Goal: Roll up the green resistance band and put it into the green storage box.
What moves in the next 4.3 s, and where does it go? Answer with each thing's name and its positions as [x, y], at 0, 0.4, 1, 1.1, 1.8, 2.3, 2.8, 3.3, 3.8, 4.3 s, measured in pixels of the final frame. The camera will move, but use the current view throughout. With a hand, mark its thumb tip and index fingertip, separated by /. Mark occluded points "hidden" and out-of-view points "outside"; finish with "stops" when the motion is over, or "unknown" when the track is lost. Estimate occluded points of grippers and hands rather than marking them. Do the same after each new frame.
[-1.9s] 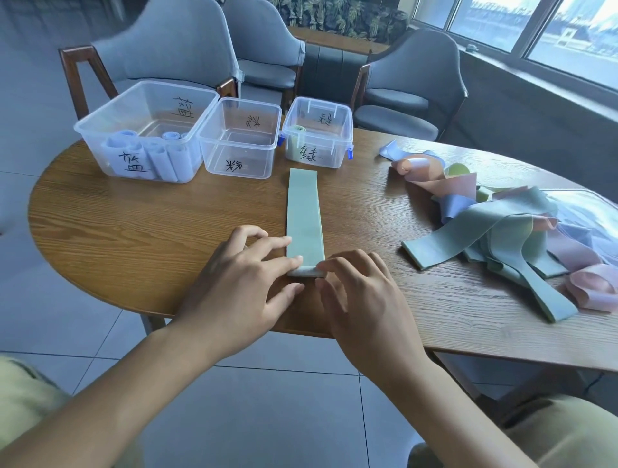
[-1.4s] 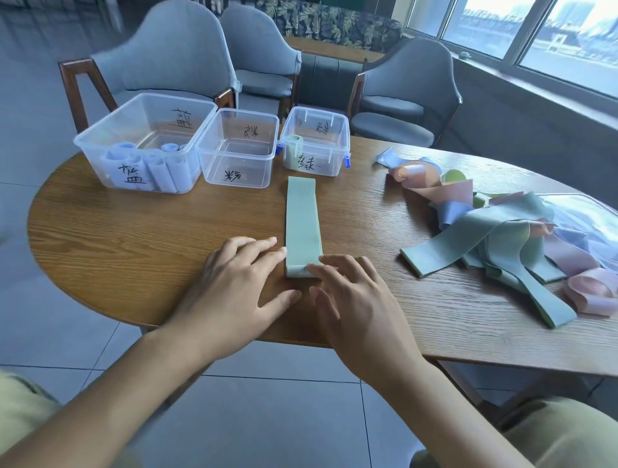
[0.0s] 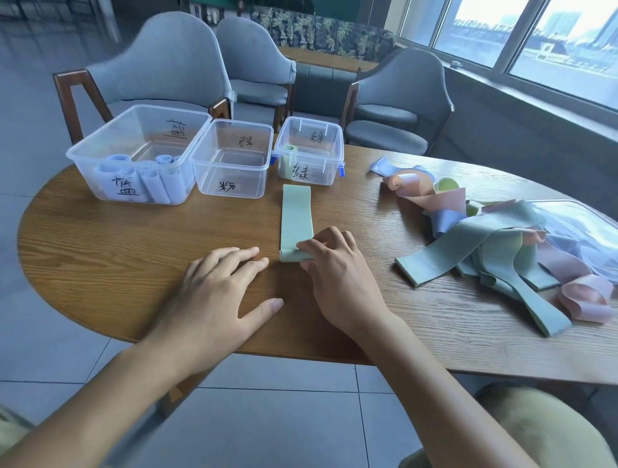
light green resistance band: [296, 226] [297, 232] [301, 260] [302, 261] [302, 256] [300, 250] [298, 246] [297, 241] [296, 235] [296, 230]
right hand: [310, 262]/[302, 247] [309, 268]/[304, 251] [319, 302]/[316, 294] [318, 303]/[316, 297] [321, 298]/[316, 282] [315, 290]/[310, 268] [313, 283]/[310, 267] [311, 273]/[307, 248] [308, 264]/[304, 242] [306, 249]/[301, 232]

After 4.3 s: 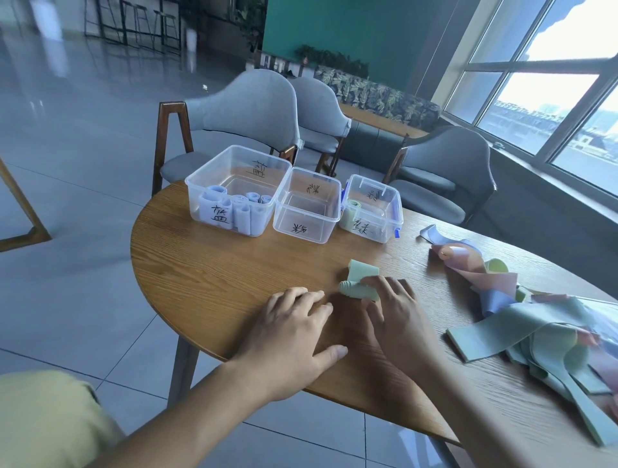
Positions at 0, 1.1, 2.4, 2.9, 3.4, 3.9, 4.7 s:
light green resistance band: [360, 283] [367, 310] [383, 331] [389, 333] [391, 335] [387, 335] [383, 321]
left hand: [346, 342]/[333, 297] [348, 346]/[335, 299] [377, 347]/[368, 309] [390, 360]/[375, 311] [401, 359]/[373, 305] [391, 360]/[372, 310] [380, 326]/[379, 300]
right hand: [367, 302]/[365, 286] [376, 328]/[377, 313] [394, 352]/[396, 329] [389, 355]/[400, 329] [397, 360]/[410, 332] [396, 364]/[396, 340] [392, 342]/[391, 314]

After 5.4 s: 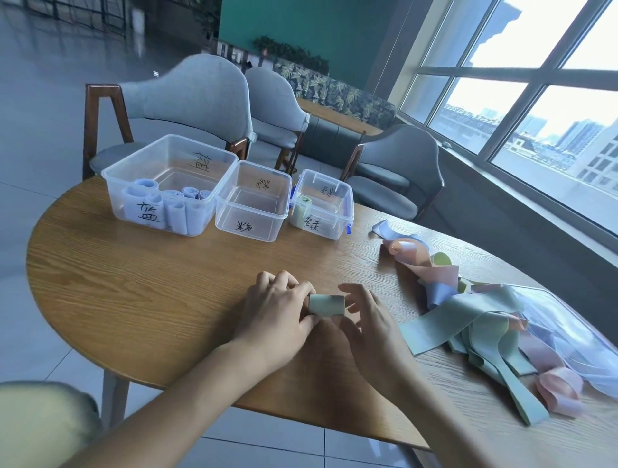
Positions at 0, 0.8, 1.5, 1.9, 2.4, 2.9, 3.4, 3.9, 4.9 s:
light green resistance band: [326, 305] [325, 278] [334, 192] [322, 196] [313, 212] [317, 214] stops
left hand: [323, 309]/[317, 290] [318, 300]/[309, 277] [303, 320]/[292, 302] [304, 315]/[294, 301] [304, 313]/[295, 300] [305, 309]/[296, 299] [304, 311]/[295, 300] [304, 310]/[297, 297] [304, 320]/[294, 303]
right hand: [336, 318]/[336, 289] [338, 277]/[336, 263] [352, 189]/[345, 177] [347, 193]/[331, 186] [331, 204]/[319, 203] [330, 203]/[318, 203] [332, 203]/[320, 205] [338, 197]/[329, 200] [400, 323]/[411, 320]

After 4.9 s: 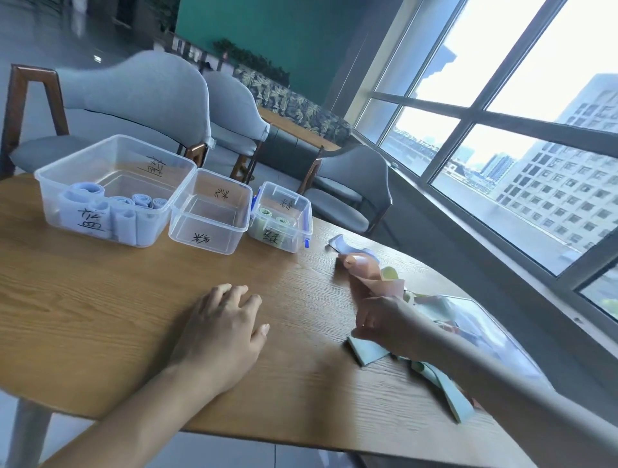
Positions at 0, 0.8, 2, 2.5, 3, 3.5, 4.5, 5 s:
light green resistance band: [386, 344] [392, 324] [308, 351] stops
left hand: [261, 335]/[251, 318] [268, 321]/[262, 308] [240, 374]/[240, 372] [275, 407]/[269, 405] [305, 436]/[296, 431] [308, 436]/[295, 436] [312, 419]/[297, 423] [306, 414]/[300, 413]
right hand: [353, 335]/[362, 331] [340, 336]/[345, 344] [325, 357]/[348, 329] [316, 332]/[330, 309] [298, 317]/[309, 295] [312, 375]/[313, 361] [325, 429]/[328, 436] [324, 414]/[324, 427]

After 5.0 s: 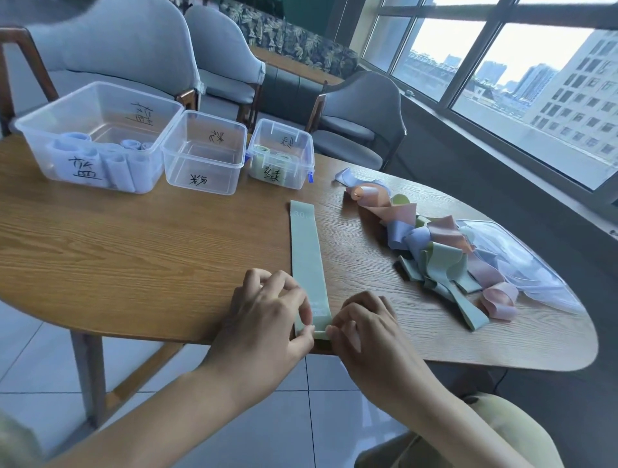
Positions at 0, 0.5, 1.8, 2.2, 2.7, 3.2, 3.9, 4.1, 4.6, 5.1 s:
light green resistance band: [308, 267] [307, 266] [305, 255] [304, 251] [303, 245] [302, 239] [301, 233] [300, 230] [298, 224] [297, 221]
left hand: [315, 326]/[308, 324] [310, 330]/[306, 325] [303, 316]/[298, 286] [287, 304]/[278, 265] [283, 303]/[273, 270] stops
right hand: [333, 325]/[334, 337] [336, 337]/[333, 340] [322, 337]/[312, 296] [320, 321]/[309, 291] [312, 305]/[307, 280] [306, 289]/[304, 265] [302, 274]/[301, 252] [301, 267]/[300, 247] [303, 253]/[297, 239] [302, 250]/[298, 227]

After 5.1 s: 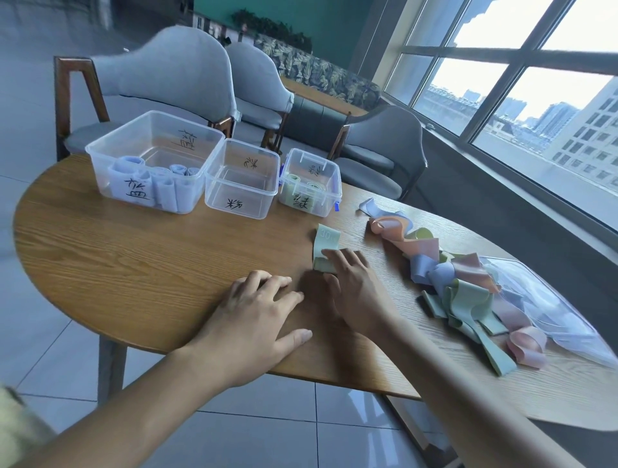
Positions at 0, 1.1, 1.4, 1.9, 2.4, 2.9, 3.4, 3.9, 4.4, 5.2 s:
light green resistance band: [325, 250] [328, 290] [330, 299] [335, 302] [338, 301] [345, 304] [343, 304] [345, 306] [347, 304] [338, 302]
left hand: [311, 330]/[303, 295] [313, 327]/[307, 285] [311, 321]/[311, 286] [317, 320]/[328, 294] [321, 325]/[317, 280] [340, 330]/[321, 276] [327, 329]/[314, 281] [337, 333]/[318, 282] [347, 325]/[331, 288] unknown
right hand: [328, 278]/[325, 255] [341, 320]/[329, 306] [341, 336]/[326, 314] [356, 316]/[351, 299] [342, 334]/[351, 298] [343, 338]/[357, 297] [344, 336]/[366, 294] [340, 336]/[363, 296] [343, 335]/[362, 297] [339, 336]/[347, 302]

